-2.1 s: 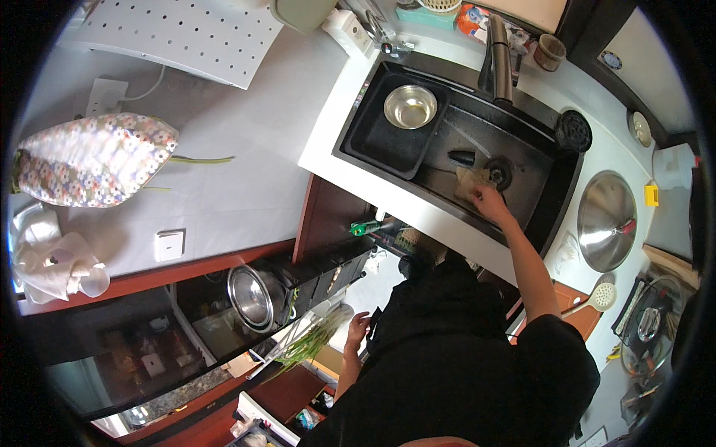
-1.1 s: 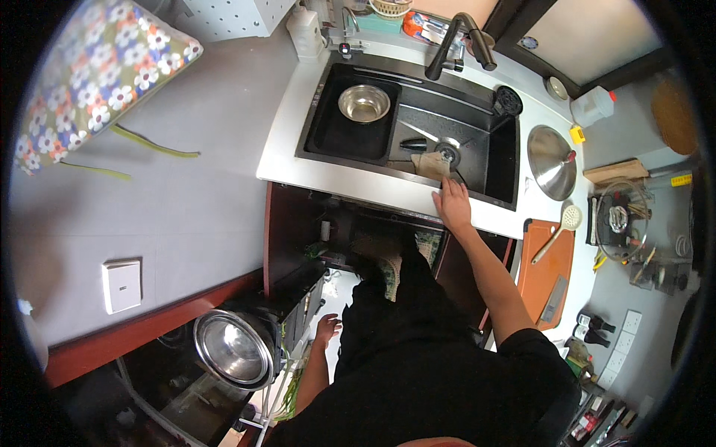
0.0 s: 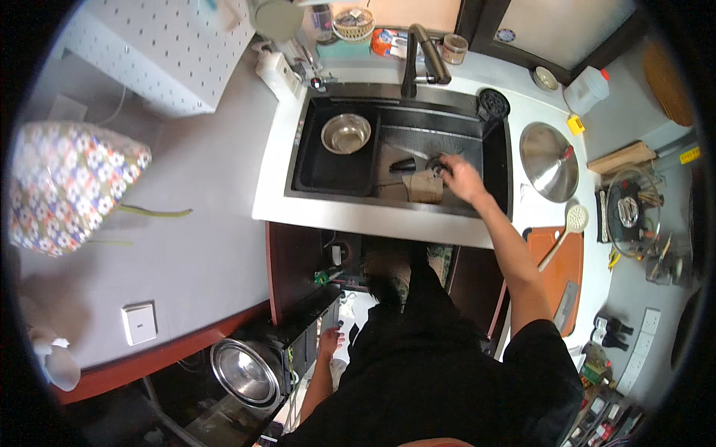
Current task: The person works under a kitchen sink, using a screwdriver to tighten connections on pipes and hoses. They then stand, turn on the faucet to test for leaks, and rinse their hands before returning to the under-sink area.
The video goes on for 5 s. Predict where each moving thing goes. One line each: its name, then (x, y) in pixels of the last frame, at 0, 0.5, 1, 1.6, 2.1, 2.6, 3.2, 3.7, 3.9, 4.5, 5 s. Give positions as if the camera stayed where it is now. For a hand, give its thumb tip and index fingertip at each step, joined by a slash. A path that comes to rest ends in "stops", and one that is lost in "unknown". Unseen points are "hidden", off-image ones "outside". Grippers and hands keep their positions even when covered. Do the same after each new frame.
left hand: (339, 333)/(341, 328) (361, 325)/(359, 318) (365, 339)/(363, 333) (360, 331)/(357, 325) (363, 340)/(361, 334) (363, 338)/(361, 332) (362, 332)/(360, 325) (361, 321)/(358, 315) (363, 327)/(362, 322) (359, 325)/(356, 318) (353, 328)/(352, 322)
right hand: (443, 173)/(443, 160) (435, 79)/(425, 66) (435, 82)/(429, 71) (440, 81)/(431, 68) (437, 81)/(431, 63) (443, 80)/(431, 63) (413, 33)/(422, 27) (423, 49)/(424, 38) (420, 46)/(423, 36) (446, 52)/(441, 50) (443, 50)/(443, 63)

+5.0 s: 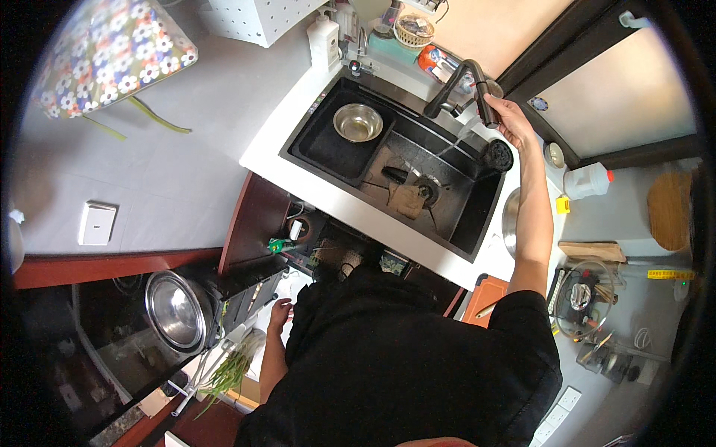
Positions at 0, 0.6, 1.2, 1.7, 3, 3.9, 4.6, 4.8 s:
left hand: (291, 303)/(292, 298) (288, 307)/(289, 302) (292, 301)/(293, 296) (298, 291)/(300, 286) (299, 287)/(299, 286) (297, 295)/(297, 288) stops
right hand: (486, 93)/(480, 103) (495, 96)/(482, 104) (493, 130)/(487, 98) (483, 130)/(473, 107) (470, 107)/(485, 106) (445, 131)/(433, 131) (496, 94)/(492, 106) (485, 91)/(494, 103)

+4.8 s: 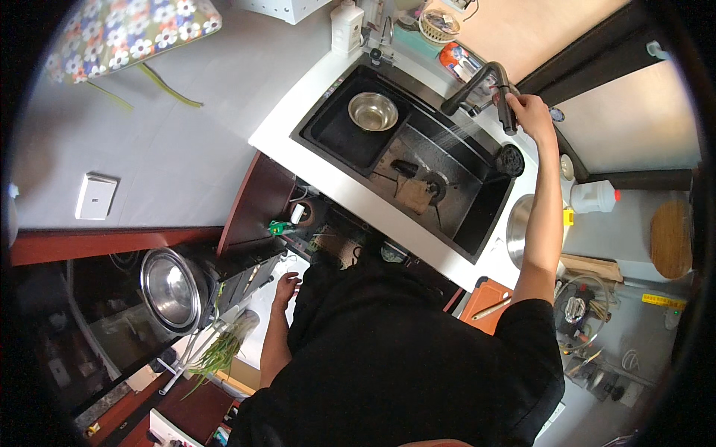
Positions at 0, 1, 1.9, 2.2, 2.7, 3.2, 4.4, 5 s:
left hand: (297, 279)/(299, 273) (293, 283)/(296, 278) (296, 284)/(298, 279) (293, 283)/(294, 277) (293, 280)/(294, 275) (285, 270)/(286, 265) (309, 255)/(307, 250) (294, 268)/(290, 264)
right hand: (506, 95)/(514, 108) (507, 125)/(524, 123) (498, 100)/(513, 103) (507, 90)/(512, 105) (505, 89)/(506, 96) (475, 170)/(468, 171) (420, 143)/(411, 143) (420, 147)/(410, 146)

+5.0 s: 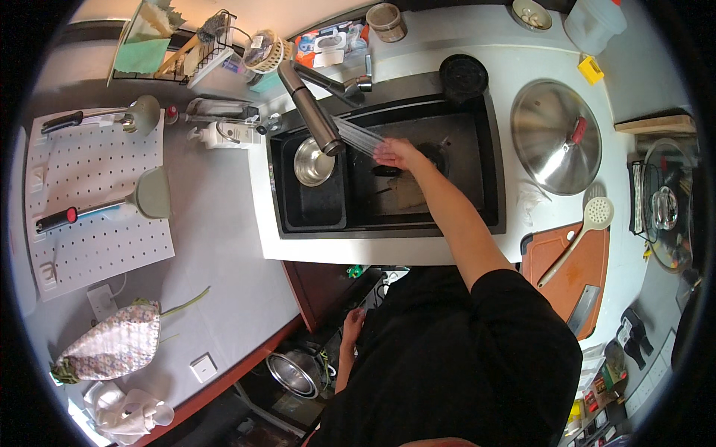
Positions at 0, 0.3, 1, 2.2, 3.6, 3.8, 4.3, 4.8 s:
dark metal pull-out faucet: (309, 106) (309, 106) (309, 106) (309, 106) (321, 99) (319, 94) (329, 91) (333, 87)
left hand: (364, 313)/(362, 308) (363, 310)/(362, 306) (366, 312)/(366, 307) (372, 310)/(371, 307) (376, 317)/(375, 310) (372, 306)/(373, 301) stops
right hand: (383, 138)/(376, 145) (383, 136)/(374, 144) (443, 160)/(442, 156) (438, 186)/(437, 181) (384, 84)/(383, 79) (384, 84)/(385, 78) (388, 82)/(388, 79) (390, 80)/(389, 77)

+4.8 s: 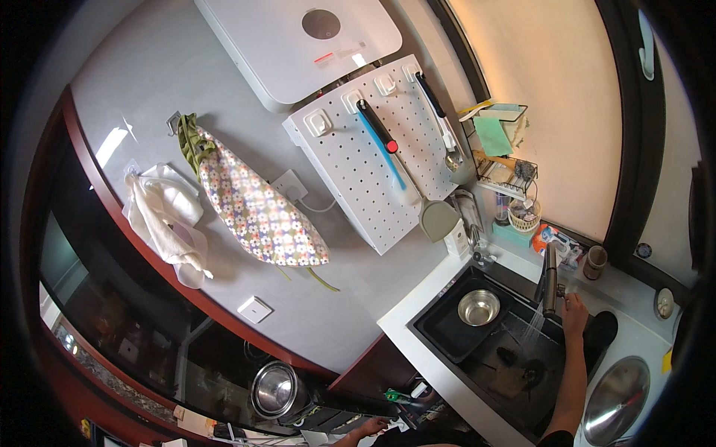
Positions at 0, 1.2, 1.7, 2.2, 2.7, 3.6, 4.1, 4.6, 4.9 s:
left hand: (388, 425)/(390, 423) (378, 431)/(379, 428) (381, 426)/(381, 425) (378, 430)/(380, 427) (377, 435)/(380, 432) (381, 431)/(385, 427) stops
right hand: (567, 302)/(568, 299) (566, 302)/(566, 297) (566, 300)/(566, 295) (565, 304)/(566, 298) (566, 296)/(566, 291) (562, 296)/(559, 299) (534, 339)/(536, 333) (557, 316)/(562, 299) (551, 319)/(558, 295)

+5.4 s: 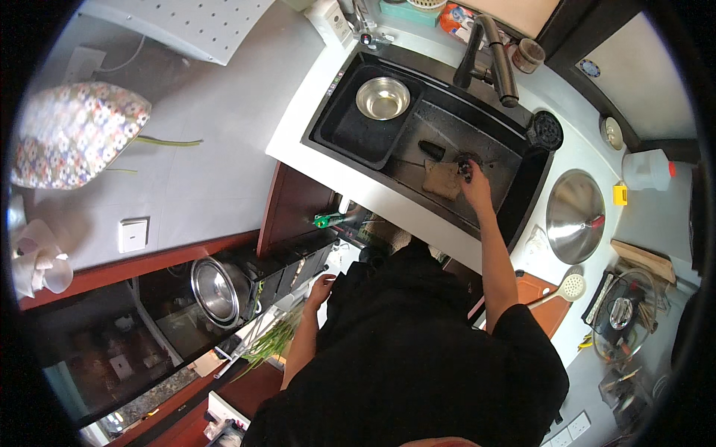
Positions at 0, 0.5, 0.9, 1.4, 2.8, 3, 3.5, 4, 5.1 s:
left hand: (333, 281)/(335, 276) (324, 280)/(327, 273) (323, 306)/(326, 301) (325, 299)/(327, 293) (332, 347)/(332, 341) (334, 347)/(334, 341) (330, 347)/(333, 346) (325, 349)/(328, 347) (322, 353)/(324, 349)
right hand: (467, 174)/(470, 158) (454, 215)/(462, 197) (438, 270)/(446, 253) (432, 279)/(434, 271) (415, 268)/(416, 264) (409, 271)/(408, 269) (396, 296)/(396, 292) (385, 308)/(387, 302) (399, 323)/(403, 312)

